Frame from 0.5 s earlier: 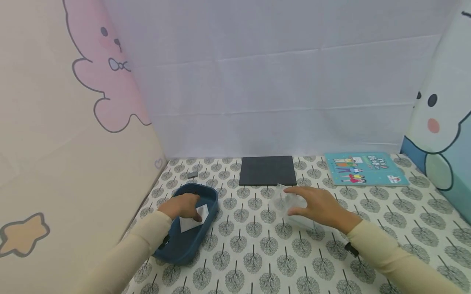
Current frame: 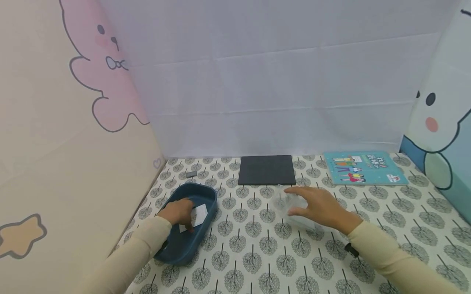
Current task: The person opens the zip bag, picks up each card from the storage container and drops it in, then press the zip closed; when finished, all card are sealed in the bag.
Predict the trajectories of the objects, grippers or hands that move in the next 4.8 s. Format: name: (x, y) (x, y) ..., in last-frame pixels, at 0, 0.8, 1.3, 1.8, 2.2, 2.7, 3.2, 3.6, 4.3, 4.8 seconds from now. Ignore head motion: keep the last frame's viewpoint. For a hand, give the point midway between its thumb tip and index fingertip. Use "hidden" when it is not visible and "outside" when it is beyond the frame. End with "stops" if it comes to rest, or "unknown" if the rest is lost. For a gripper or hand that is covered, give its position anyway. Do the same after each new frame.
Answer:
white paper card with writing: (194, 217) (193, 217) (193, 215) (196, 198) (214, 195) (244, 196) (259, 200) (267, 204) (280, 210) hidden
left hand: (192, 221) (191, 216) (190, 212) (191, 200) (211, 195) (241, 200) (255, 204) (264, 207) (276, 213) (267, 199)

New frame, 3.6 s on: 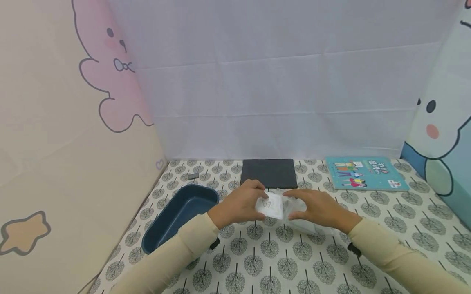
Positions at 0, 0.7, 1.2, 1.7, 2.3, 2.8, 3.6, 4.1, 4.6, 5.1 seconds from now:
clear plastic zip bag: (302, 219) (302, 221) (300, 221) (298, 219) (287, 208) (286, 211) (284, 218) (282, 217) stops
white paper card with writing: (269, 205) (281, 211) hidden hidden hidden hidden hidden hidden hidden hidden
left hand: (265, 209) (277, 215) (268, 201) (274, 202) (265, 193) (265, 191) (262, 197) stops
right hand: (284, 206) (284, 207) (284, 208) (283, 212) (300, 203) (298, 190) (270, 197) (267, 194) (271, 191) (285, 187)

